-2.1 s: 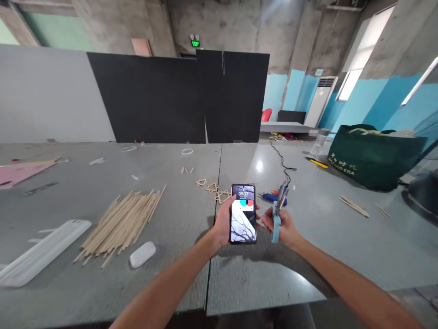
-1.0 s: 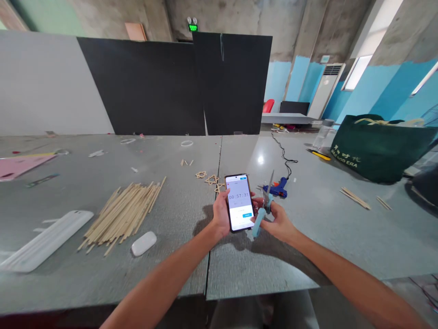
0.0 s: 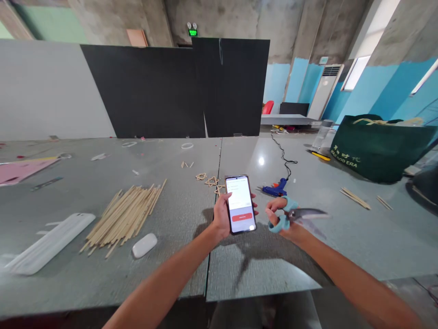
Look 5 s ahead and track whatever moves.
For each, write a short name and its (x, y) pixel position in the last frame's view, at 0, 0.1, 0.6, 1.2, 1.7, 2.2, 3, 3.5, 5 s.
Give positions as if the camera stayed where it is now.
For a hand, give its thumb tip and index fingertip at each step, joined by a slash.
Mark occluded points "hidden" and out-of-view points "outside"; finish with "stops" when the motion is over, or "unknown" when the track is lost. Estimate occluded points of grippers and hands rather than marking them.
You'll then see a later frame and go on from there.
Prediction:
scissors with light blue handles: (293, 216) (292, 226) (284, 230) (283, 226) (284, 229) (283, 229) (283, 229) (284, 231) (282, 234)
left hand: (232, 195)/(248, 192) (233, 195)/(249, 193) (238, 201)/(251, 196) (237, 202)/(253, 196) (232, 189)/(251, 194) (238, 200)/(252, 197) (238, 197)/(253, 196) stops
right hand: (266, 211)/(271, 214) (267, 217)/(270, 219) (263, 223)/(262, 222) (264, 220)/(262, 218) (264, 220)/(263, 220) stops

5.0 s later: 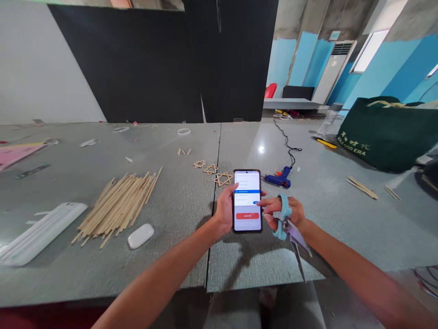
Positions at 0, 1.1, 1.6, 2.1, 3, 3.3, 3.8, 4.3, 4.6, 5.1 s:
scissors with light blue handles: (287, 227) (274, 233) (291, 222) (291, 222) (290, 222) (289, 225) (284, 233) (286, 231) (286, 229) (287, 227)
left hand: (239, 185)/(256, 186) (242, 182)/(260, 192) (243, 187)/(259, 192) (240, 184)/(257, 189) (238, 183)/(256, 185) (235, 181)/(254, 184) (232, 180)/(252, 182) (232, 180)/(252, 181) (232, 180)/(252, 182) (233, 184)/(253, 183)
right hand: (265, 214)/(265, 214) (268, 223)/(270, 225) (272, 211)/(275, 216) (271, 213)/(274, 218) (270, 214)/(275, 218) (270, 213)/(274, 219) (268, 221)/(271, 226) (269, 218)/(273, 225) (270, 218)/(272, 223) (269, 215)/(273, 221)

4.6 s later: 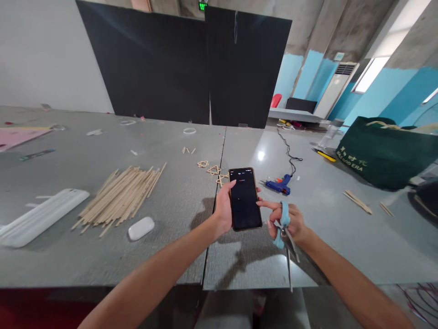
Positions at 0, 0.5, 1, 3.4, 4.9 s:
black smartphone: (244, 198) (245, 200) (247, 201) (255, 215) (255, 218)
scissors with light blue handles: (285, 233) (286, 231) (288, 233) (301, 214) (286, 188)
left hand: (236, 182)/(255, 185) (237, 186)/(255, 186) (239, 186)/(258, 188) (250, 195)/(266, 205) (252, 208)/(266, 211)
right hand: (269, 221)/(272, 227) (269, 218)/(273, 224) (271, 218)/(273, 224) (289, 201)/(288, 208) (271, 188)/(274, 203)

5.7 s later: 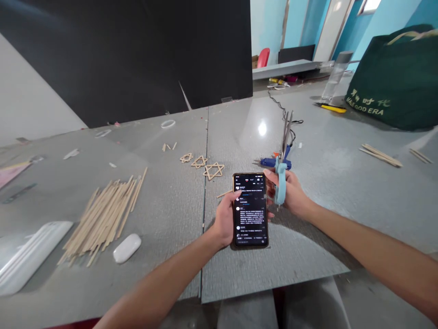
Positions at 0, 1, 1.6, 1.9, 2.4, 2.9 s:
left hand: (243, 191)/(265, 196) (247, 193)/(265, 197) (242, 195)/(265, 196) (243, 201)/(265, 198) (245, 192)/(265, 195) (246, 196)/(265, 197)

